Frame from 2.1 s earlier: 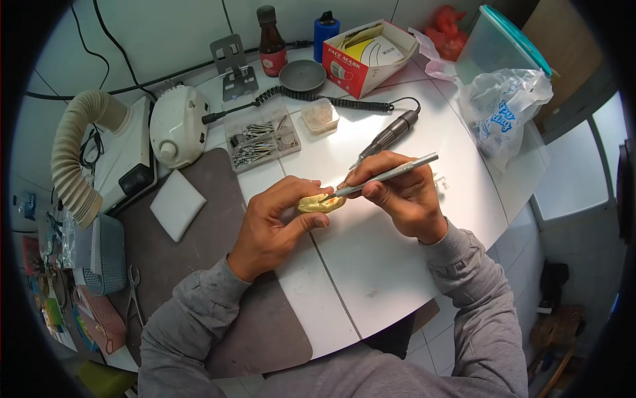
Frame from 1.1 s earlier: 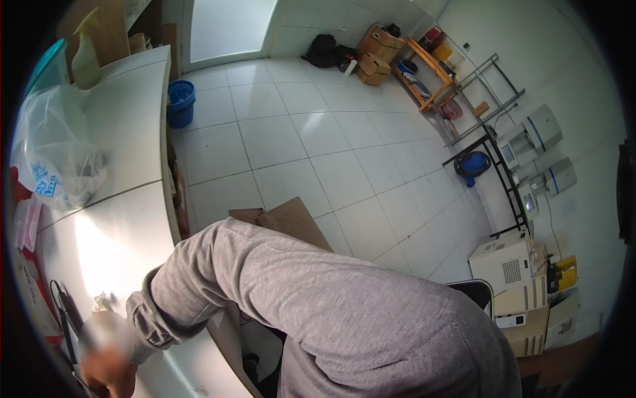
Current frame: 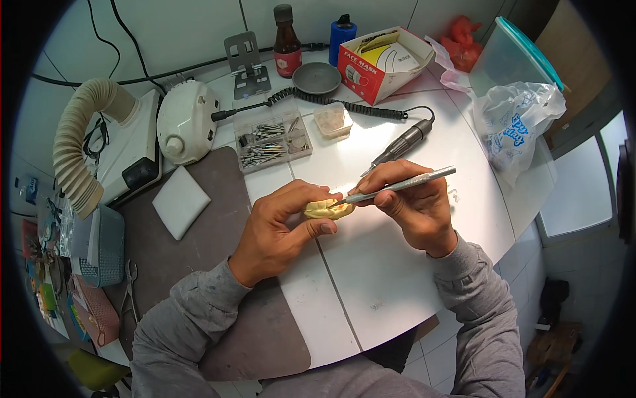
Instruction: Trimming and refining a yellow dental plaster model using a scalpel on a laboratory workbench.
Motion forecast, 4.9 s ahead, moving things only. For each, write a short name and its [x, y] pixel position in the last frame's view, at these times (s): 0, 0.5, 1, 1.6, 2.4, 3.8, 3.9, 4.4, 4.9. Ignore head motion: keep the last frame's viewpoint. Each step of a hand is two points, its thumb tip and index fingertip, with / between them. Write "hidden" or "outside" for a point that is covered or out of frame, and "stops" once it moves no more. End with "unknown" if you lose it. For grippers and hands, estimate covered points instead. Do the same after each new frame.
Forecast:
metal scalpel: [396, 187] [396, 189] [397, 188] [397, 188] [405, 206] [403, 197] [404, 196] [405, 202] [406, 209]
right hand: [375, 203]/[365, 187] [376, 205]/[366, 189] [375, 205]/[366, 189] [375, 205]/[365, 189] [367, 218]/[366, 204] [370, 211]/[367, 201] [369, 212]/[367, 200] [368, 215]/[369, 203] [363, 221]/[368, 205]

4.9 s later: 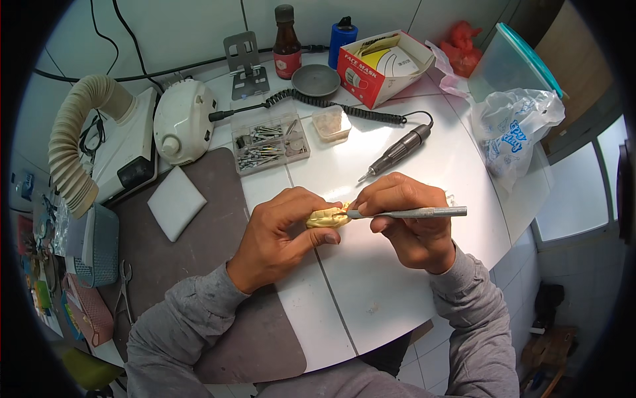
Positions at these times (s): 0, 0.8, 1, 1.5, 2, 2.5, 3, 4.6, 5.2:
metal scalpel: [403, 214] [399, 194] stops
right hand: [361, 225]/[366, 209] [376, 207]/[365, 197] [375, 208]/[367, 199] [378, 205]/[366, 197] [377, 207]/[368, 195] stops

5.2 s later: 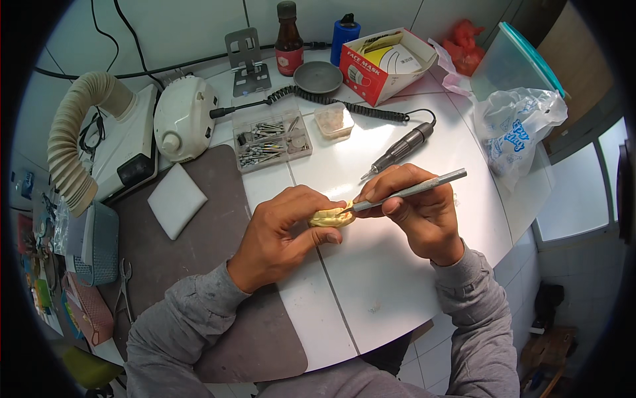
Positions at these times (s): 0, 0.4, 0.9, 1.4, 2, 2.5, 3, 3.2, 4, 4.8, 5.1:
metal scalpel: [405, 192] [402, 195] [397, 184] [398, 176] [397, 182] stops
left hand: [342, 240]/[338, 210] [339, 240]/[337, 212] [338, 235]/[338, 209] [338, 229]/[335, 205] [337, 227]/[333, 207] [338, 227]/[333, 207] stops
right hand: [378, 207]/[370, 199] [376, 209]/[367, 198] [375, 195]/[363, 195] [378, 188]/[365, 183] [375, 192]/[363, 191] [376, 194]/[364, 190] [375, 196]/[362, 192] [375, 198]/[362, 192] [375, 198]/[365, 197] stops

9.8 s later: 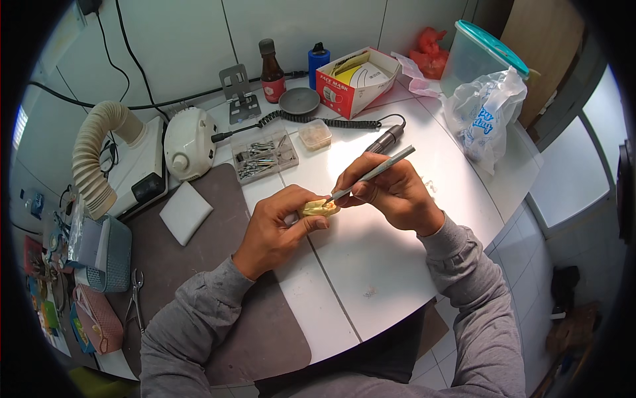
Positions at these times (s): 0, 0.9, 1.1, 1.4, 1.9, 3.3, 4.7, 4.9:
yellow dental plaster model: [319, 209] [320, 209] [320, 209] [319, 209] [320, 208] [306, 188] [314, 198] [316, 198]
metal scalpel: [371, 175] [372, 174] [371, 174] [370, 174] [372, 173] [387, 154] [368, 176] [370, 175]
left hand: [329, 224]/[324, 205] [328, 224]/[323, 207] [329, 224]/[324, 204] [329, 224]/[324, 204] [328, 223]/[322, 206] [311, 205]/[309, 179] [322, 213]/[319, 196] [322, 212]/[319, 197]
right hand: [352, 187]/[343, 187] [352, 186]/[344, 187] [352, 187]/[344, 187] [352, 187]/[343, 187] [352, 186]/[344, 185] [365, 162]/[363, 160] [343, 188]/[339, 179] [344, 187]/[339, 179]

